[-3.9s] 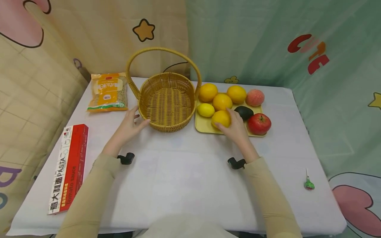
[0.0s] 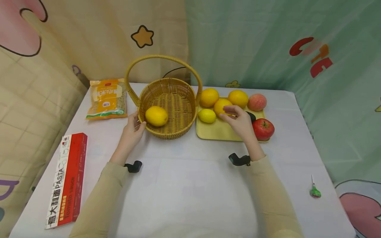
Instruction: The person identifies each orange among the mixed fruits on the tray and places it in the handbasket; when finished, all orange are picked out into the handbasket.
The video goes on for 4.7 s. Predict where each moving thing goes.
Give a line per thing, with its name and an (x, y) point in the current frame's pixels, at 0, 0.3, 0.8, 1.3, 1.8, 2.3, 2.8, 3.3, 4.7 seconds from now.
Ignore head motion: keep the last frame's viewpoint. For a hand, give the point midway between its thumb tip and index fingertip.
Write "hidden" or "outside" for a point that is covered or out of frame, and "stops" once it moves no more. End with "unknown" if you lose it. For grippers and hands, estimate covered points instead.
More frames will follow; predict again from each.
orange: (223, 108) (223, 108) (223, 108) (222, 108) (223, 107) (215, 107) (181, 112) (175, 115) (180, 111)
right hand: (221, 110) (229, 106) (226, 105) (222, 106) (223, 107) (217, 106) (182, 110) (175, 112) (186, 108)

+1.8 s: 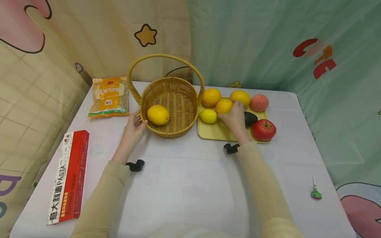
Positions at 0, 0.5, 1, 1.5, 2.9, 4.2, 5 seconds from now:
orange: (225, 107) (218, 107) (183, 111) (177, 114) (185, 106) stops
right hand: (225, 107) (219, 106) (184, 109) (177, 111) (188, 108) (212, 92) (213, 97)

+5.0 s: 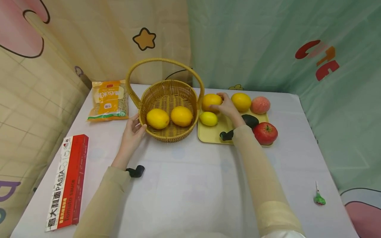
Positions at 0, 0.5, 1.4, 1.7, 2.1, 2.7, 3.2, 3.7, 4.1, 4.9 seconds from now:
orange: (211, 102) (213, 101) (190, 115) (178, 121) (171, 124) (167, 124) stops
right hand: (213, 99) (214, 100) (189, 114) (176, 119) (169, 123) (167, 124) (165, 123) (184, 117) (216, 103) (241, 94)

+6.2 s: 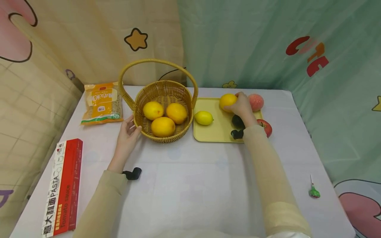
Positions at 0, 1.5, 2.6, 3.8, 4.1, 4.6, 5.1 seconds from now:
orange: (229, 102) (180, 116) (170, 103) (162, 88) (161, 92) (163, 95) (164, 97)
right hand: (230, 101) (181, 114) (170, 100) (161, 87) (161, 89) (162, 93) (162, 93)

